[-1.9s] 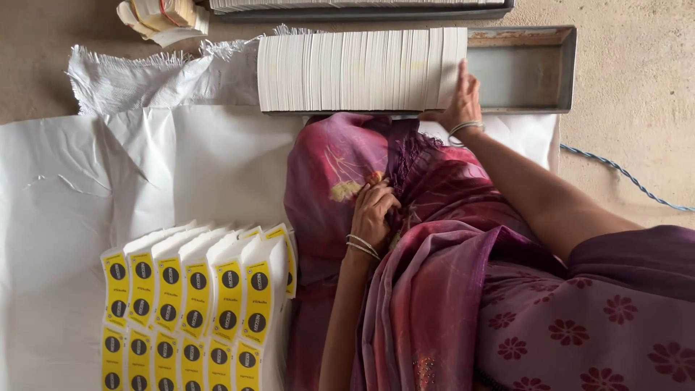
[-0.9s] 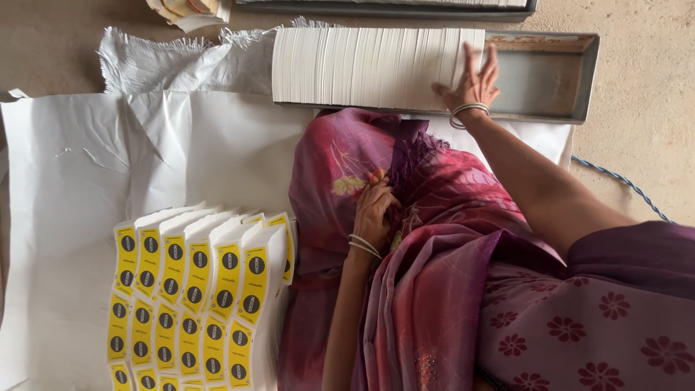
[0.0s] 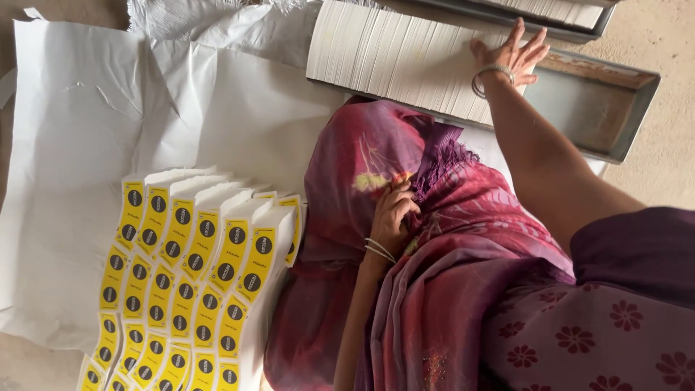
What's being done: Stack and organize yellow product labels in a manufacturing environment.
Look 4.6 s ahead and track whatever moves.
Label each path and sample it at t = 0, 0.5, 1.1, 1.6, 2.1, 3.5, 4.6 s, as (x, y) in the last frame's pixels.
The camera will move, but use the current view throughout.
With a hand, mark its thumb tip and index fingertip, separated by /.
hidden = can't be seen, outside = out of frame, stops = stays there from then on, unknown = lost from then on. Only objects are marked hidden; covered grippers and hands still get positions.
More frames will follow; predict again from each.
stack of yellow labels: (258, 264) (258, 264) (258, 264) (258, 264) (250, 269) (241, 340) (236, 196)
left hand: (404, 213)/(415, 212) (411, 213)/(417, 210) (397, 234)/(389, 217) outside (245, 304)/(195, 303) (220, 242)/(225, 235) (176, 260)/(182, 244)
right hand: (472, 47)/(523, 18) (528, 52)/(571, 50) (414, 47)/(438, 18) (353, 101)/(348, 92) (253, 257)/(253, 234) (249, 333)/(241, 317) (199, 268)/(209, 248)

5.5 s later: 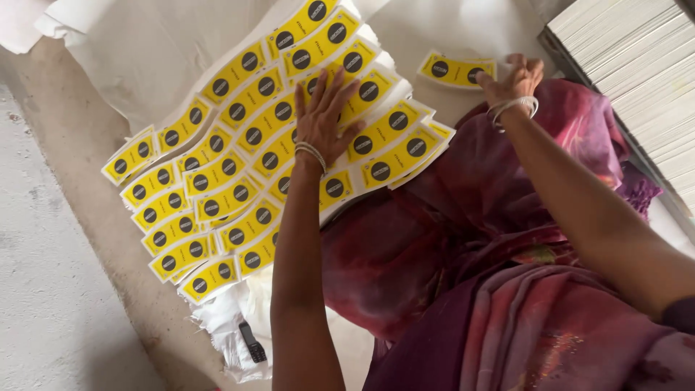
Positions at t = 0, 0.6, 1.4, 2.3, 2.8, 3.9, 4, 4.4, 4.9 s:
stack of yellow labels: (457, 72) (457, 72) (457, 72) (459, 98) (454, 110) (269, 217) (276, 222) (237, 235) (263, 218)
left hand: (364, 124)/(356, 82) (368, 124)/(358, 79) (393, 119)/(403, 118) (469, 113)/(452, 125) (466, 106)/(451, 105) (315, 232)/(234, 204) (309, 227)/(238, 202) (286, 222)/(203, 219) (293, 231)/(208, 224)
right hand: (477, 77)/(498, 68) (418, 128)/(433, 117) (416, 227)/(421, 209) (464, 84)/(477, 67) (447, 115)/(461, 99) (320, 210)/(259, 174) (312, 207)/(261, 174) (278, 213)/(223, 208) (316, 180)/(267, 157)

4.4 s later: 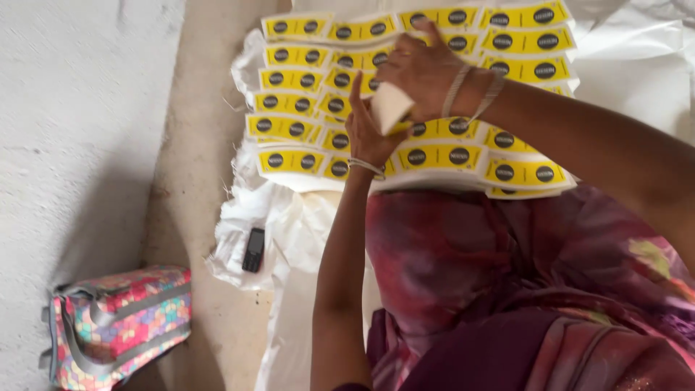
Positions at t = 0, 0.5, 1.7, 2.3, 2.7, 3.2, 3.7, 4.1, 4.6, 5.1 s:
stack of yellow labels: (392, 105) (400, 116) (415, 115) (410, 117) (449, 122) outside outside outside outside outside
left hand: (410, 136)/(358, 75) (404, 150)/(350, 86) (424, 147)/(379, 87) (420, 156)/(382, 86) (442, 151)/(410, 73) outside (662, 364)/outside (658, 357)/outside (651, 351)/(678, 315) (637, 340)/(681, 314)
right hand: (418, 121)/(385, 80) (439, 130)/(418, 81) (436, 143)/(414, 74) (430, 143)/(400, 87) (475, 152)/(471, 97) (649, 329)/outside outside outside (674, 370)/outside outside

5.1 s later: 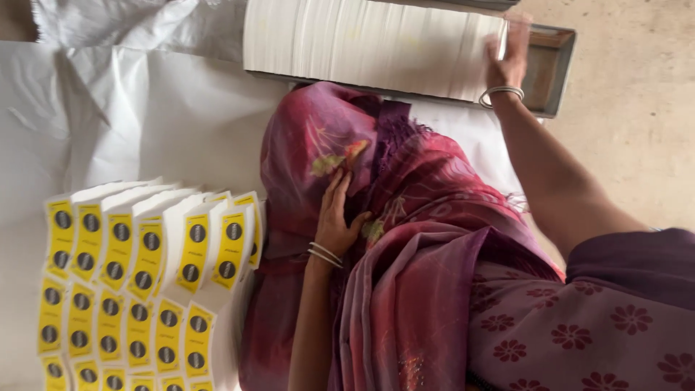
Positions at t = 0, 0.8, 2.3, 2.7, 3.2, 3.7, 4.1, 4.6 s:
thin stack of yellow labels: hidden hidden (140, 313) (136, 286) (146, 272) (154, 275) (138, 306) (197, 244)
left hand: (371, 211)/(347, 170) (371, 216)/(347, 176) (242, 329)/(233, 321) (136, 324)/(129, 320) (113, 216)/(121, 209) (107, 202)/(121, 211) (120, 203)/(125, 198) (124, 197)/(135, 212)
right hand: (492, 39)/(514, 18) (472, 111)/(507, 59) (218, 172)/(217, 171) (158, 253)/(145, 224) (140, 261)/(146, 238) (139, 270)/(135, 246) (111, 324)/(104, 320) (196, 230)/(191, 226)

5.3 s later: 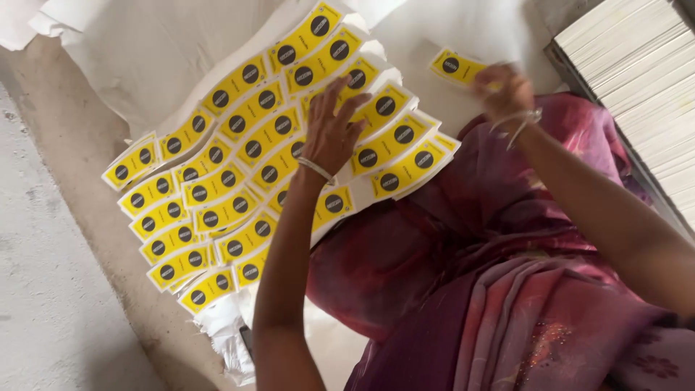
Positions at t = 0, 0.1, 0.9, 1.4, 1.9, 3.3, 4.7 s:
thick stack of yellow labels: (375, 113) (375, 113) (382, 121) (477, 156) (469, 201) (465, 281) (513, 277)
left hand: (365, 121)/(367, 94) (364, 125)/(372, 100) (360, 125)/(382, 102) (359, 122)/(368, 104) (416, 188)/(421, 175) (447, 256)/(439, 232) (422, 256)/(427, 240)
right hand: (467, 93)/(475, 83) (428, 118)/(431, 105) (390, 135)/(401, 104) (495, 149)/(509, 133) (519, 189)/(508, 166) (491, 261)/(501, 240) (520, 243)/(512, 227)

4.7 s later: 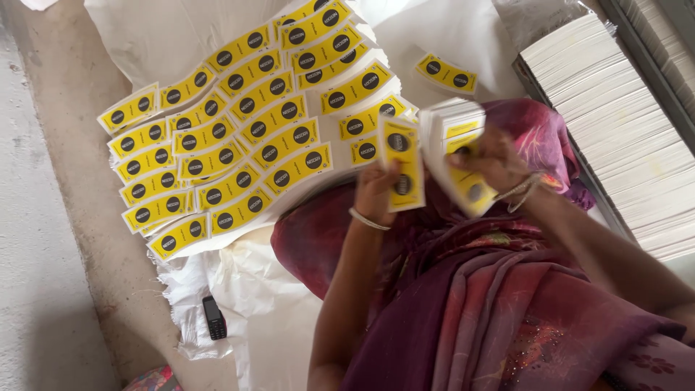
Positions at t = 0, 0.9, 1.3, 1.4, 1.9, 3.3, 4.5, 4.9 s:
thin stack of yellow labels: (446, 74) (446, 74) (437, 88) (437, 94) (454, 73) (260, 154) (282, 155) (276, 152)
thick stack of yellow labels: (454, 157) (430, 196) (408, 184) (398, 174) (380, 152) (250, 156) (275, 156) (268, 154)
left hand: (386, 164)/(391, 154) (421, 188)/(463, 179) (412, 174)/(422, 156) (402, 163)/(413, 150) (370, 139)/(371, 131) (287, 167)/(209, 153) (222, 195)/(215, 177) (291, 174)/(223, 155)
right hand: (464, 157)/(460, 146) (421, 157)/(411, 160) (435, 97)/(450, 66) (431, 106)/(450, 76) (436, 84)/(443, 70) (271, 159)/(225, 146) (317, 153)/(277, 128) (293, 158)/(251, 132)

